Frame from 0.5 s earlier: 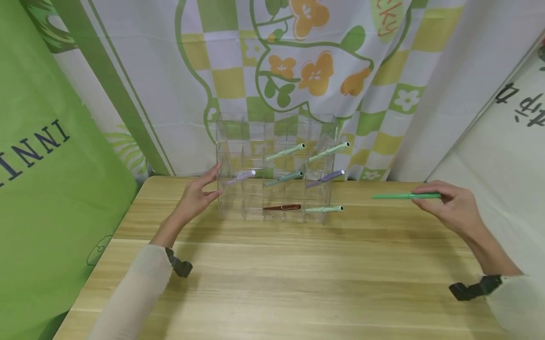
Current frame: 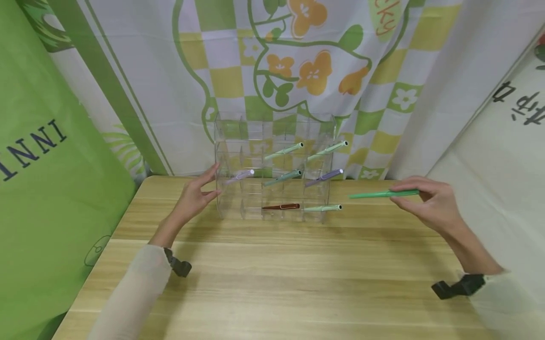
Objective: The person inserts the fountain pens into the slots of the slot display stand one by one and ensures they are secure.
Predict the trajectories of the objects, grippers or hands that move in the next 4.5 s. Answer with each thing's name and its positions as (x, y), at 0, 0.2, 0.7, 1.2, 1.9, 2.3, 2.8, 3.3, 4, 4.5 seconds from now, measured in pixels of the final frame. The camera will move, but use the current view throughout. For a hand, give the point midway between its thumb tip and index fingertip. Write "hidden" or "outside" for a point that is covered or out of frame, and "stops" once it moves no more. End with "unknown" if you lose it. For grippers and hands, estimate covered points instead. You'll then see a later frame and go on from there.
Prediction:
bright green fountain pen: (385, 195) (371, 196) (345, 198) (315, 200) (282, 204) (265, 203) (252, 202) (244, 204) (237, 205) (237, 206)
right hand: (397, 196) (384, 197) (356, 201) (327, 202) (289, 204) (271, 203) (258, 201) (249, 205) (243, 205) (245, 205)

